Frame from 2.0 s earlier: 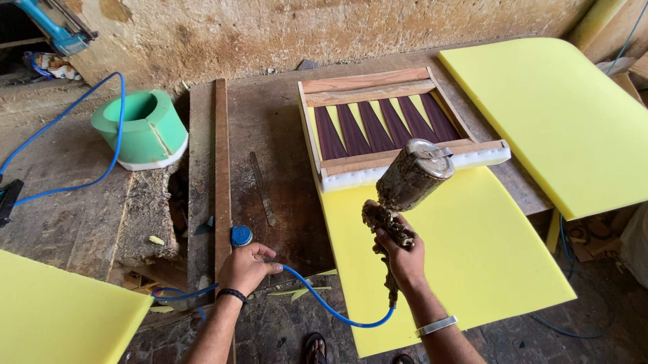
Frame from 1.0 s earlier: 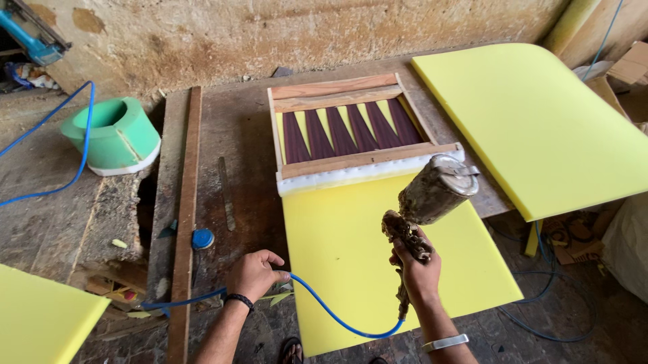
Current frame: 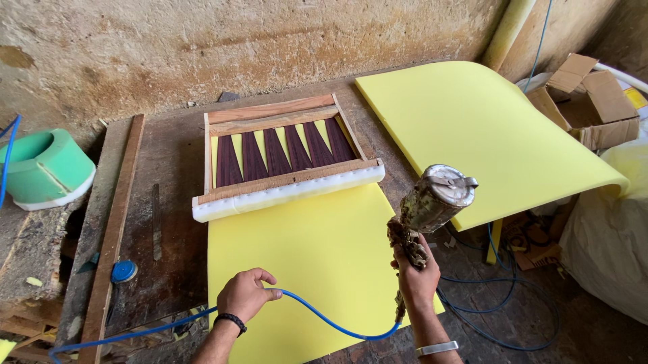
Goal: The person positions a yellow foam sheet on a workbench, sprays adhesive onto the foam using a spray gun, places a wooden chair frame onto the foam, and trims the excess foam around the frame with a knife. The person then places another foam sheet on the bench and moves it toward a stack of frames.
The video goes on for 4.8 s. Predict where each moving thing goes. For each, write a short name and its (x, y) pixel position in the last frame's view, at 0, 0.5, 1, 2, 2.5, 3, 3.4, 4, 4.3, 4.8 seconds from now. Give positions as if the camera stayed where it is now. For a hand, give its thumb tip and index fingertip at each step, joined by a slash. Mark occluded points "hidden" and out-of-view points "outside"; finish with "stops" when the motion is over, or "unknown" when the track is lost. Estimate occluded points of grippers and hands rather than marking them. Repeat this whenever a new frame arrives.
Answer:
metal spray gun: (420, 224) (434, 232) (380, 249) (312, 247) (353, 254) (387, 247) (429, 236) (384, 230) (317, 237) (378, 229)
blue air hose: (306, 304) (308, 316) (278, 340) (218, 343) (244, 339) (279, 338) (306, 326) (297, 329) (260, 343) (259, 336)
left hand: (281, 296)/(272, 286) (284, 309)/(276, 298) (260, 326)/(254, 310) (206, 330)/(203, 314) (231, 329)/(227, 313) (260, 329)/(256, 313) (283, 316)/(276, 300) (278, 319)/(271, 302) (246, 332)/(240, 312) (243, 331)/(237, 314)
right hand: (398, 246)/(415, 230) (412, 252)/(430, 239) (365, 280)/(378, 259) (298, 280)/(321, 257) (335, 284)/(356, 262) (370, 279)/(389, 257) (405, 261)/(423, 241) (371, 260)/(383, 238) (314, 271)/(324, 248) (360, 259)/(375, 239)

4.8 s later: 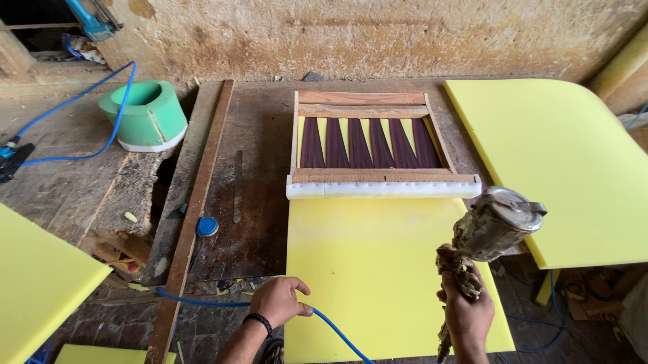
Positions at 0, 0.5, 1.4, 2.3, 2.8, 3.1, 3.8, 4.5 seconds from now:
metal spray gun: (474, 253) (428, 229) (161, 179) (156, 180) stops
blue air hose: (332, 327) (301, 321) (113, 252) (136, 270) stops
wooden chair frame with purple webbing: (370, 144) (370, 144) (370, 144) (368, 148) (366, 151) (367, 154) (371, 159) (367, 144)
left hand: (310, 315)/(305, 297) (277, 302)/(274, 286) (156, 217)/(157, 217) (307, 199)/(307, 197) (345, 219)/(346, 213) (339, 242)/(344, 237) (328, 260)/(345, 235) (352, 222)/(348, 211)
right hand: (442, 277)/(459, 260) (402, 255)/(410, 239) (256, 269)/(262, 262) (404, 234)/(407, 232) (416, 218)/(416, 215) (415, 243)/(416, 238) (418, 249)/(414, 231) (409, 222)/(407, 210)

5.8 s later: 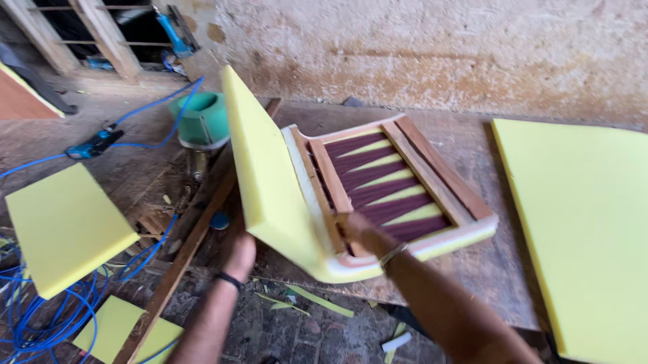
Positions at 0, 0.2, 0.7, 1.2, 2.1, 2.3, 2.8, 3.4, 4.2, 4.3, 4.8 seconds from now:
wooden chair frame with purple webbing: (390, 187) (376, 189) (376, 186) (374, 179) (374, 152) (377, 153) (386, 153) (388, 169) stops
yellow foam sheet: (265, 177) (251, 164) (259, 172) (286, 165) (277, 135) (306, 140) (329, 149) (332, 157) (319, 162) (320, 164) (314, 167)
left hand: (244, 203)/(246, 195) (235, 234)/(259, 230) (254, 180)/(267, 179) (274, 154)/(280, 157) (316, 117)/(306, 115) (321, 125)/(310, 121) (322, 129)/(307, 125) (330, 152)/(313, 129) (311, 209)/(287, 191) (317, 213)/(289, 199) (320, 243)/(296, 213)
right hand: (326, 213)/(322, 226) (308, 238)/(311, 217) (316, 242)/(327, 211) (311, 222)/(323, 200) (319, 163)/(328, 142) (318, 166)/(324, 151) (329, 164)/(327, 162) (323, 158)/(329, 138) (305, 165)/(310, 151) (308, 167)/(312, 151) (318, 164)/(327, 148)

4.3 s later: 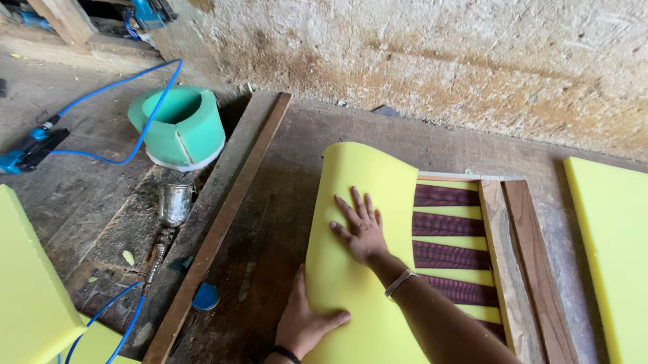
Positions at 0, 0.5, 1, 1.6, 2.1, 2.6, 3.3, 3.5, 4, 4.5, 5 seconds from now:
wooden chair frame with purple webbing: (454, 263) (454, 263) (454, 263) (454, 263) (454, 263) (428, 264) (429, 274) (429, 274) (429, 274) (429, 274) (436, 254)
yellow foam sheet: (362, 258) (355, 275) (368, 271) (396, 271) (319, 252) (311, 226) (294, 208) stops
long flat metal knife blade: (247, 255) (247, 255) (247, 255) (247, 255) (247, 255) (247, 255) (247, 255) (247, 255) (218, 221) (397, 263) (399, 191)
left hand: (349, 317)/(302, 265) outside/(315, 300) (363, 248)/(341, 213) (350, 281)/(329, 247) (221, 355)/(224, 322) (310, 327)/(262, 304) (254, 285)/(248, 273) (259, 283)/(254, 271) (242, 280)/(245, 267) (377, 360)/(381, 335) (370, 260)/(361, 223)
right hand: (331, 225)/(337, 197) (347, 224)/(357, 196) (351, 221)/(363, 195) (374, 272)/(368, 231) (395, 305)/(391, 284) (359, 318)/(355, 299) (345, 279)/(348, 268) (356, 296)/(361, 285) (357, 314)/(357, 306) (391, 338)/(370, 325) (406, 240)/(402, 230)

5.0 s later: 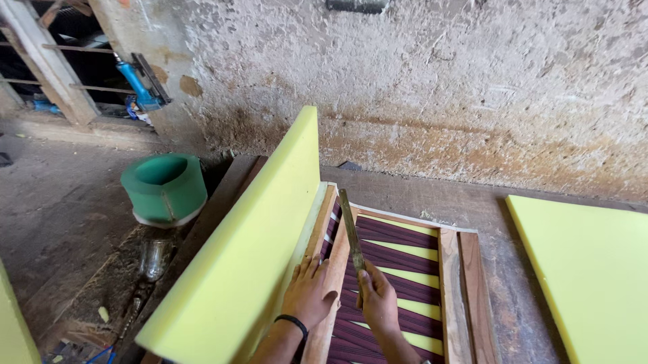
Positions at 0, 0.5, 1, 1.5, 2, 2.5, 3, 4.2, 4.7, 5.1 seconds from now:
wooden chair frame with purple webbing: (395, 288) (389, 265) (383, 270) (386, 265) (384, 262) (384, 264) (381, 265) (382, 314) stops
yellow foam sheet: (253, 253) (253, 253) (253, 253) (253, 253) (253, 253) (253, 253) (253, 253) (251, 246) (259, 230) (254, 227)
long flat metal knife blade: (351, 231) (326, 195) (320, 200) (318, 210) (315, 228) (313, 248) (309, 264) (299, 311) (291, 292) (282, 315)
left hand: (333, 298)/(324, 263) (326, 315)/(326, 282) (307, 315)/(320, 291) (308, 299)/(315, 296) (307, 299)/(314, 295) (303, 302)/(318, 291) (287, 338)/(302, 331) (252, 349)/(226, 344) (247, 327)/(236, 318) (245, 327)/(234, 317)
right hand: (362, 275)/(361, 267) (333, 219)/(335, 212) (324, 215)/(325, 209) (323, 224)/(320, 221) (322, 245)/(320, 239) (322, 267)/(320, 257) (318, 287)/(316, 276) (314, 344)/(317, 325) (295, 300)/(299, 286) (291, 330)/(295, 316)

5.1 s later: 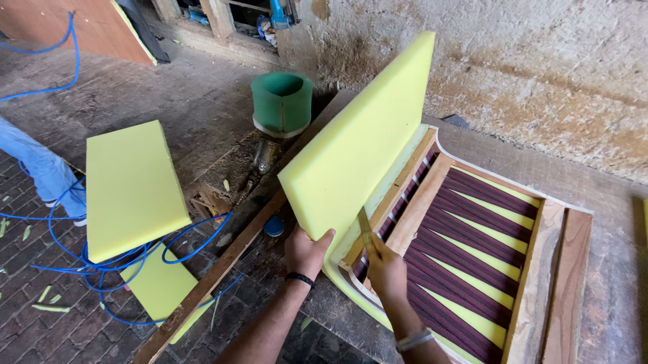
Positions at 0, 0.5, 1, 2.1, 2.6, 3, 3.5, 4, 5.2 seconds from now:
yellow foam sheet: (362, 147) (357, 146) (356, 148) (327, 148) (288, 156) (276, 164) (205, 238) (123, 211) (139, 191)
long flat metal knife blade: (367, 233) (359, 250) (350, 270) (337, 294) (392, 267) (414, 250) (373, 239) (334, 225) (426, 260)
left hand: (332, 233)/(323, 222) (334, 232)/(323, 221) (334, 234)/(323, 224) (315, 218)/(305, 212) (293, 221)/(288, 213) (277, 245)/(272, 233) (236, 304)/(232, 295) (162, 274)/(153, 266) (372, 280)/(330, 245)
right hand: (369, 250)/(373, 242) (362, 266)/(364, 257) (352, 301)/(355, 287) (352, 342)/(356, 319) (403, 337)/(401, 324) (418, 316)/(411, 314) (393, 311)/(391, 311) (354, 296)/(350, 295) (429, 342)/(428, 338)

